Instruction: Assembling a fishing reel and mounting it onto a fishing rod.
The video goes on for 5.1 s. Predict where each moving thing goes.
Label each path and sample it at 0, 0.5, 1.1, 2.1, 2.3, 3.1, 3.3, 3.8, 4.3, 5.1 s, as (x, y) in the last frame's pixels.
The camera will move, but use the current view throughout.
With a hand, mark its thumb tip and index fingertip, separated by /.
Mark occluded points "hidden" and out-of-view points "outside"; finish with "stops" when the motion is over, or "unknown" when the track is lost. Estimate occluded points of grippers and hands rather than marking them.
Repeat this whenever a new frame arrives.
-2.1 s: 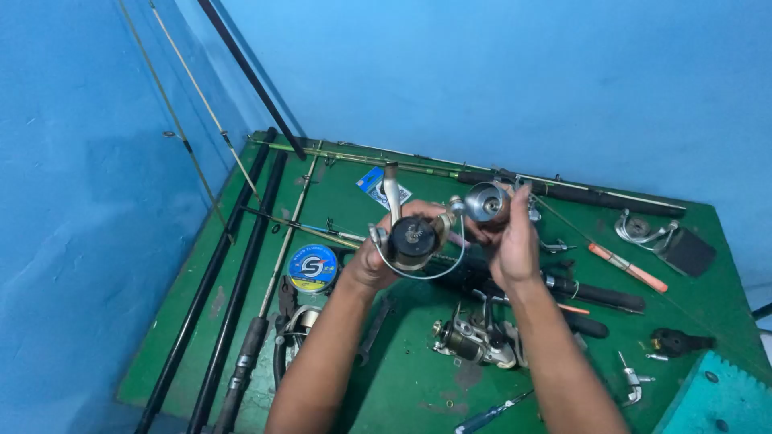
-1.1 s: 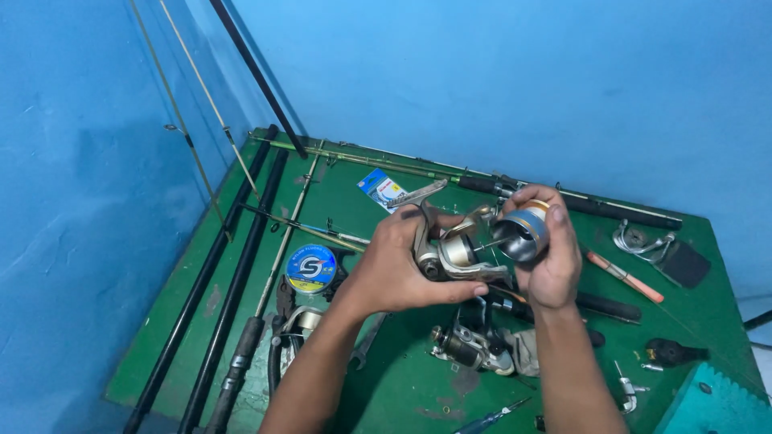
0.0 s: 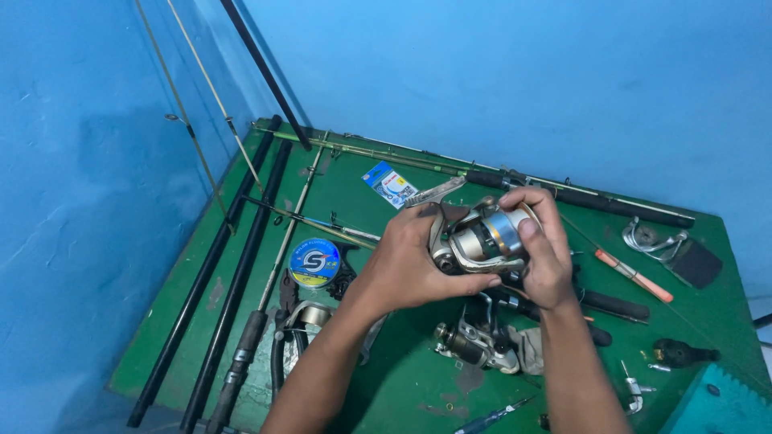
silver spinning reel body: (458, 247) (460, 246) (452, 241) (452, 249) (437, 243) (379, 234) (344, 246) (379, 258) (403, 280) (403, 281)
silver spool with gold rim: (505, 233) (508, 234) (498, 228) (487, 243) (474, 234) (381, 196) (341, 213) (380, 234) (428, 273) (422, 269)
left hand: (495, 287)/(473, 217) (489, 287)/(476, 210) (482, 278)/(468, 206) (484, 291)/(473, 215) (454, 291)/(460, 221) (343, 223)/(386, 175) (298, 249)/(366, 204) (352, 274)/(408, 221) (387, 307)/(426, 264) (386, 303)/(427, 263)
right hand: (527, 221)/(506, 199) (541, 236)/(493, 185) (526, 241)/(522, 187) (497, 269)/(504, 209) (535, 244)/(533, 188) (441, 232)/(446, 194) (487, 216)/(481, 214) (608, 189)/(601, 203) (519, 211)/(528, 184) (480, 242)/(471, 241)

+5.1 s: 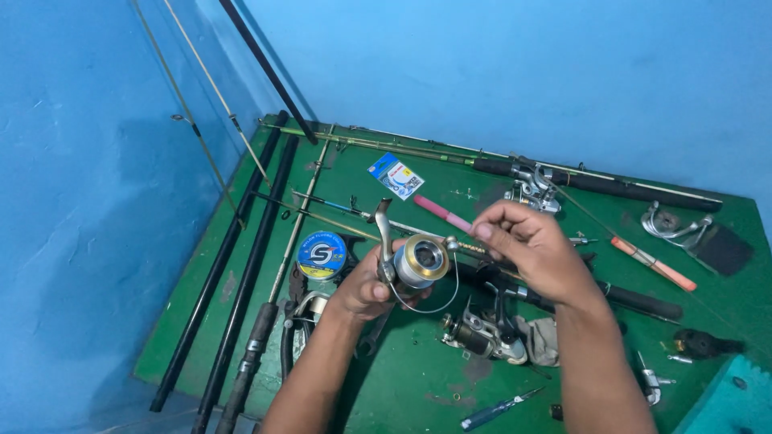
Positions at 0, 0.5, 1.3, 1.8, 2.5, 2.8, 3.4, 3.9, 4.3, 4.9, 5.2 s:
silver spinning reel body: (402, 272) (429, 297) (389, 249) (377, 251) (328, 233) (371, 271) (424, 266) (396, 245) (393, 230) (390, 233) (397, 235)
silver spool with gold rim: (421, 260) (446, 287) (398, 228) (397, 232) (323, 199) (378, 252) (451, 255) (419, 223) (402, 205) (402, 207) (409, 212)
left hand: (384, 295)/(427, 254) (419, 338)/(461, 246) (391, 284)/(399, 222) (394, 284)/(393, 206) (322, 252)/(337, 187) (375, 309)/(389, 226) (451, 299)/(437, 225) (434, 270)/(399, 205) (410, 238)/(401, 211) (426, 234)/(392, 205) (434, 241)/(395, 206)
right hand: (481, 232)/(473, 231) (476, 226)/(467, 224) (484, 260)/(476, 234) (500, 294)/(491, 252) (554, 277)/(546, 249) (519, 292)/(510, 256) (485, 298)/(476, 230) (547, 268)/(535, 208) (541, 279)/(538, 265) (466, 315)/(467, 320) (418, 329)/(474, 333)

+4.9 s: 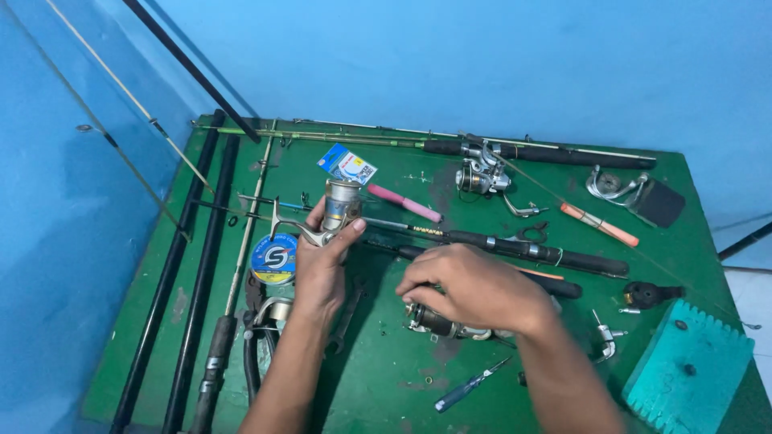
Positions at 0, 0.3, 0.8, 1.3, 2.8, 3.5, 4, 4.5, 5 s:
silver spinning reel body: (333, 225) (340, 227) (346, 229) (372, 242) (374, 238) (336, 229) (319, 224) (321, 223) (331, 228)
silver spool with gold rim: (341, 198) (350, 202) (358, 202) (379, 215) (369, 207) (329, 197) (304, 196) (309, 194) (326, 191)
white two-piece fishing rod with black grip: (449, 236) (449, 236) (449, 236) (449, 236) (449, 236) (449, 236) (449, 236) (449, 236) (431, 234)
left hand: (367, 223)/(333, 196) (377, 229)/(336, 197) (380, 239)/(342, 195) (398, 248)/(363, 215) (364, 239)/(370, 217) (325, 228)/(333, 211) (323, 227)/(311, 206) (328, 231)/(310, 200) (292, 240)/(302, 186)
right hand: (412, 299)/(413, 304) (364, 322)/(421, 316) (421, 272)/(409, 255) (421, 269)/(414, 242) (435, 255)/(425, 221) (469, 282)/(474, 264) (476, 252)/(469, 231) (474, 248)/(470, 230) (472, 246)/(469, 233)

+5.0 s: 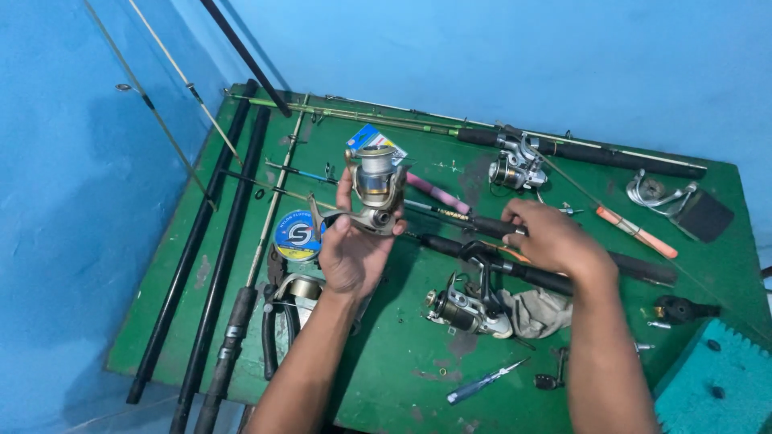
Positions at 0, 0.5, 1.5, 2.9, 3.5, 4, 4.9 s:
silver spinning reel body: (376, 206) (362, 205) (353, 211) (383, 228) (395, 254) (418, 273) (371, 248)
silver spool with gold rim: (375, 169) (362, 165) (347, 180) (375, 201) (388, 214) (420, 231) (354, 212)
white two-piece fishing rod with black grip: (475, 223) (525, 184) (674, 117) (493, 167) (519, 164) (529, 165) (418, 114)
left hand: (339, 214)/(350, 162) (275, 223)/(343, 161) (334, 188)/(347, 182) (384, 218)/(375, 203) (431, 260)/(372, 204) (460, 278)/(406, 219) (407, 241)/(331, 211)
right hand: (511, 240)/(509, 227) (559, 215)/(553, 183) (646, 173)/(683, 133) (514, 238)/(475, 180) (530, 224)/(500, 170) (533, 217)/(503, 170) (450, 269)/(457, 213)

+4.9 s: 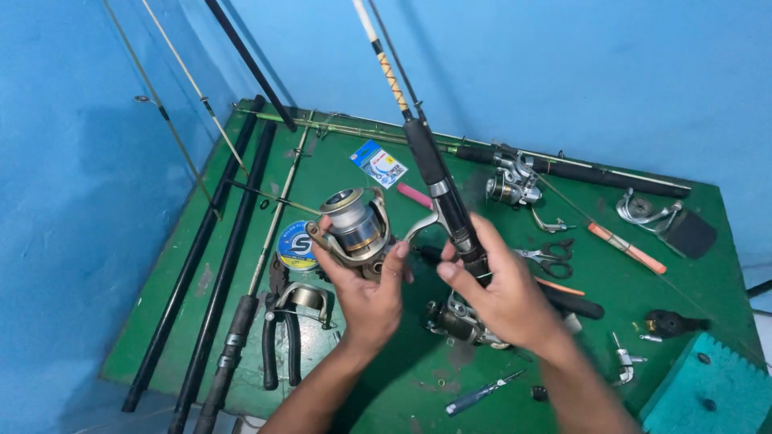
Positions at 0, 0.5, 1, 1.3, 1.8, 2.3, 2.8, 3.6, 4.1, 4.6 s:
silver spinning reel body: (367, 252) (392, 255) (397, 270) (402, 259) (438, 284) (428, 311) (415, 310) (420, 287) (416, 284) (431, 293)
silver spool with gold rim: (351, 217) (373, 215) (375, 227) (383, 218) (424, 236) (403, 265) (387, 268) (376, 251) (372, 250) (388, 260)
white two-piece fishing rod with black grip: (414, 123) (454, 108) (449, 109) (463, 104) (480, 112) (432, 134) (411, 135) (366, 128) (359, 128) (364, 136)
left hand: (402, 245)/(329, 215) (360, 337)/(343, 216) (395, 216)/(443, 177) (444, 245)/(480, 195) (489, 275)/(508, 168) (476, 251)/(411, 112) (466, 232)/(404, 122) (455, 192)/(361, 113) (457, 190)/(346, 115) (467, 193)/(354, 118)
right hand: (444, 273)/(451, 218) (478, 231)/(461, 227) (476, 230)/(463, 237) (483, 226)/(470, 233) (498, 229)/(480, 220) (482, 257)/(458, 242) (475, 267)/(455, 256) (459, 238)/(482, 224) (470, 224)/(481, 209) (463, 227)/(498, 211)

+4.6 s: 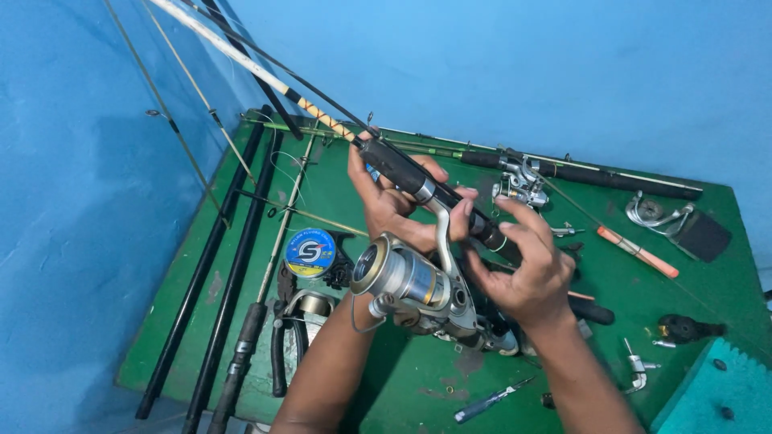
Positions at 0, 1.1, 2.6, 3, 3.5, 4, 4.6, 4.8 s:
silver spinning reel body: (437, 304) (439, 293) (444, 270) (431, 277) (424, 284) (427, 288) (450, 265) (448, 262)
silver spool with gold rim: (393, 271) (399, 262) (406, 246) (393, 253) (390, 258) (391, 258) (409, 239) (407, 232)
white two-piece fishing rod with black grip: (368, 148) (370, 148) (374, 145) (371, 149) (372, 148) (379, 146) stops
left hand: (471, 204)/(358, 131) (469, 198)/(362, 135) (465, 194)/(364, 138) (463, 195)/(361, 140) (464, 199)/(365, 138) (469, 201)/(371, 133) (473, 191)/(375, 140) (474, 192)/(378, 139)
right hand: (467, 238)/(502, 221) (472, 237)/(489, 211) (473, 229)/(489, 199) (468, 238)/(497, 202) (466, 233)/(493, 201) (475, 247)/(512, 210) (487, 223)/(496, 214) (485, 222)/(503, 207)

